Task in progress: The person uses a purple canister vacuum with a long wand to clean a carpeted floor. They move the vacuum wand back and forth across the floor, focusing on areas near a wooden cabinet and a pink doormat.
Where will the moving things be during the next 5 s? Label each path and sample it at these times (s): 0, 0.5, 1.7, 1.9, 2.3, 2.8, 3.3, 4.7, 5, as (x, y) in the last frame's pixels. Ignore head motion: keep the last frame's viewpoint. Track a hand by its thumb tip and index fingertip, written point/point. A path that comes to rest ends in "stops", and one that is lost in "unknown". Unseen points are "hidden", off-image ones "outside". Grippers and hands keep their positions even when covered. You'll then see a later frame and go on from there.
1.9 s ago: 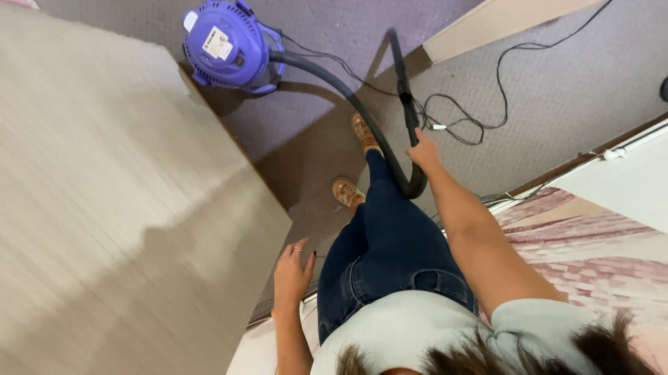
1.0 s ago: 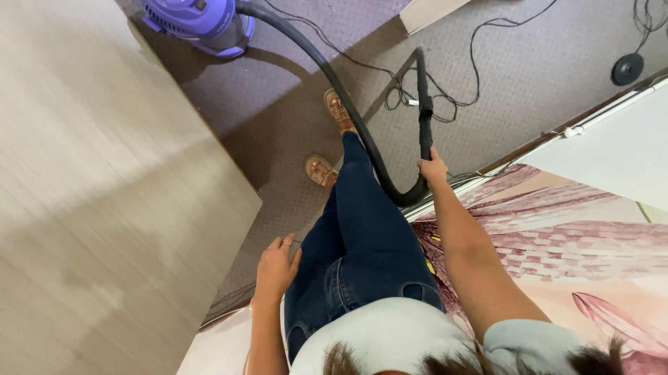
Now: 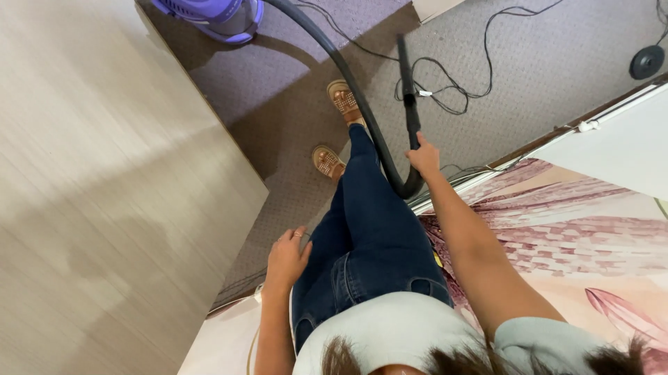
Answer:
black vacuum wand with hose: (409, 98) (387, 81) outside outside outside (373, 11) (389, 28) outside outside
left hand: (310, 244)/(307, 229) (304, 239)/(301, 225) (330, 114)/(321, 105) (333, 107)/(324, 96) (330, 132)/(320, 122) (306, 184)/(297, 172) (288, 185)/(280, 174) (146, 13)/(138, 1) (155, 21)/(146, 9)
right hand: (406, 153)/(418, 135) (404, 142)/(410, 120) outside outside (413, 13)/outside (408, 80)/(408, 56) (409, 89)/(415, 65) outside outside

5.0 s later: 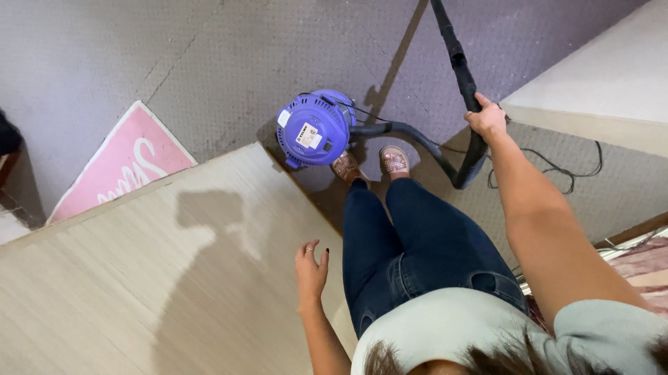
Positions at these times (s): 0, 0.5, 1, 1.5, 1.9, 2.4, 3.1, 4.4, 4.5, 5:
black vacuum wand with hose: (457, 56) (451, 47) (506, 73) (498, 129) (486, 157) (481, 175) (488, 207) (503, 149) (524, 125) (557, 74)
left hand: (326, 251)/(318, 241) (334, 252)/(327, 242) (352, 264)/(347, 253) (370, 275)/(368, 261) (368, 305)/(366, 292) (362, 311)/(359, 296) (369, 311)/(365, 295) (370, 291)/(367, 277) (373, 286)/(371, 272) (403, 256)/(401, 244)
right hand: (466, 114)/(476, 95) (459, 107)/(471, 87) (494, 133)/(509, 123) (470, 184)/(486, 174) (453, 206)/(470, 196) (445, 217)/(463, 209) (452, 245)/(469, 240) (466, 199)/(483, 190) (485, 177)/(502, 167) (531, 133)/(543, 120)

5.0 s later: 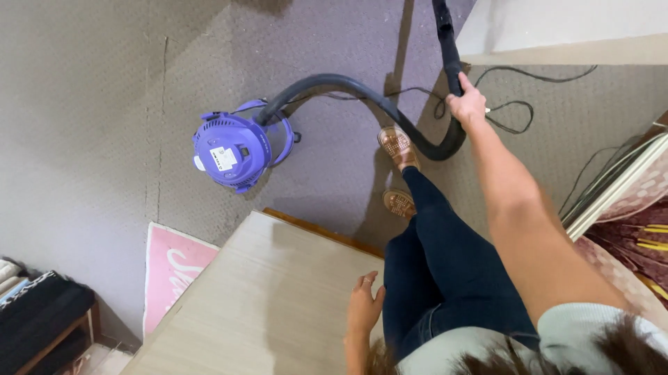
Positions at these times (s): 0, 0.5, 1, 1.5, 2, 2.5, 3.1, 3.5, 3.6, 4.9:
black vacuum wand with hose: (445, 26) (403, 48) (423, 50) (353, 54) outside (309, 13) (309, 63) (371, 33) (411, 27) (441, 131)
left hand: (381, 286)/(377, 272) (387, 276)/(382, 263) (381, 283)/(377, 270) (379, 282)/(373, 271) (376, 269)/(374, 261) (375, 266)/(371, 256) (388, 266)/(382, 254) (389, 276)/(382, 265) (390, 280)/(384, 269) (402, 339)/(397, 325)
right hand: (453, 97)/(461, 74) (425, 123)/(428, 97) (432, 124)/(441, 100) (401, 114)/(399, 90) (352, 27)/outside (371, 55)/(363, 30) (373, 95)/(361, 74) (410, 102)/(415, 77) (427, 102)/(439, 78) (444, 193)/(455, 171)

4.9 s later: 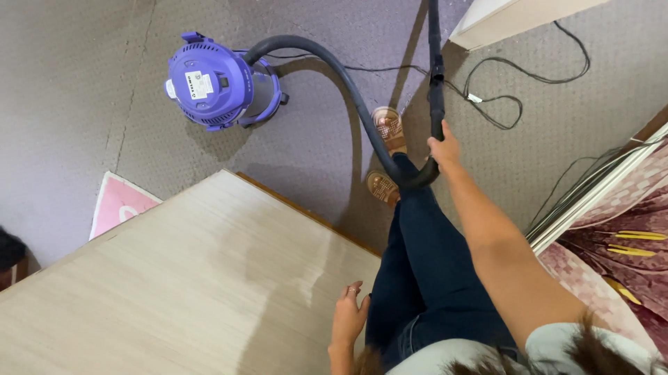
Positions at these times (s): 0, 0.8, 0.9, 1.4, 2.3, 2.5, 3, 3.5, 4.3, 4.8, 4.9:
black vacuum wand with hose: (436, 71) (438, 80) (431, 89) (444, 124) (427, 183) (424, 185) (444, 200) (461, 205) (382, 210) (383, 171) (402, 186)
left hand: (367, 296)/(362, 283) (370, 296)/(365, 281) (372, 297)/(367, 282) (374, 305)/(368, 289) (459, 349)/(449, 332) (463, 358)/(448, 343) (472, 372)/(459, 355) outside/(464, 371) (524, 334)/(511, 322) (581, 312)/(568, 303) (587, 310)/(577, 302)
right hand: (431, 141)/(445, 121) (429, 151)/(444, 131) (419, 157)/(435, 138) (426, 186)/(442, 170) (455, 237)/(454, 211) (452, 234)/(450, 210) (470, 254)/(473, 231) (476, 259)/(481, 238) (447, 195)/(420, 192) (454, 170)/(429, 157) (473, 176)/(447, 166)

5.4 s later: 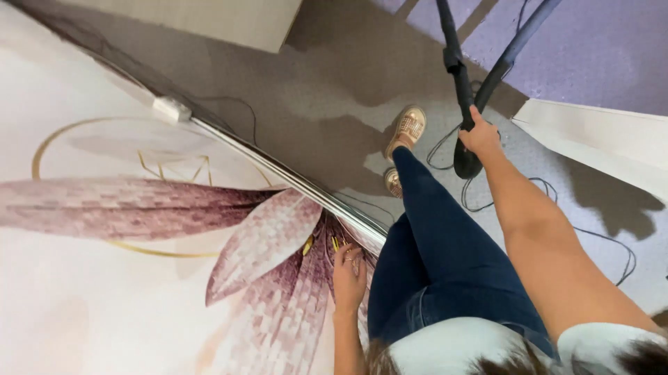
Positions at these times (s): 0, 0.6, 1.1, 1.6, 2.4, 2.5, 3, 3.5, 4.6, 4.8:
black vacuum wand with hose: (454, 58) (389, 134) (412, 65) (329, 135) (338, 156) (337, 161) (308, 151) (332, 165) outside outside
left hand: (360, 260)/(360, 250) (374, 293)/(374, 283) (377, 297)/(377, 286) (374, 296)/(374, 287) (370, 305)/(370, 294) (368, 305)/(369, 295) (369, 316)/(368, 304) (352, 307)/(348, 295) (443, 124)/(444, 114) (439, 113)/(440, 108)
right hand: (462, 129)/(474, 106) (452, 172)/(438, 151) (429, 108)/(433, 81) (382, 168)/(370, 149) (391, 179)/(378, 163) (396, 182)/(379, 166) (363, 172)/(344, 156) (381, 178)/(358, 169) outside outside

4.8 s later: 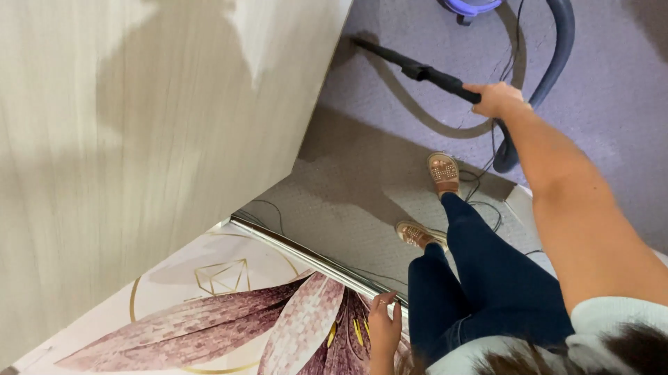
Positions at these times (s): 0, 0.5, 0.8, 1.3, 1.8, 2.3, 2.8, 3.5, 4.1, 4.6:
black vacuum wand with hose: (416, 70) (436, 32) (431, 74) (452, 104) (466, 138) (471, 136) (468, 135) (448, 75) outside outside
left hand: (395, 303)/(397, 296) (404, 290)/(407, 281) (404, 290)/(407, 282) (394, 304)/(395, 294) (397, 310)/(388, 292) (401, 305)/(390, 286) (396, 294)/(386, 276) (360, 228)/(353, 211) (299, 133)/(298, 117) (320, 67)/(321, 61)
right hand: (475, 107)/(463, 84) (463, 93)/(465, 67) (459, 139)/(464, 115) (477, 169)/(482, 144) (509, 196)/(509, 167) (507, 191)/(509, 160) (510, 182)/(508, 153) (490, 144)/(493, 118) (445, 17)/outside outside

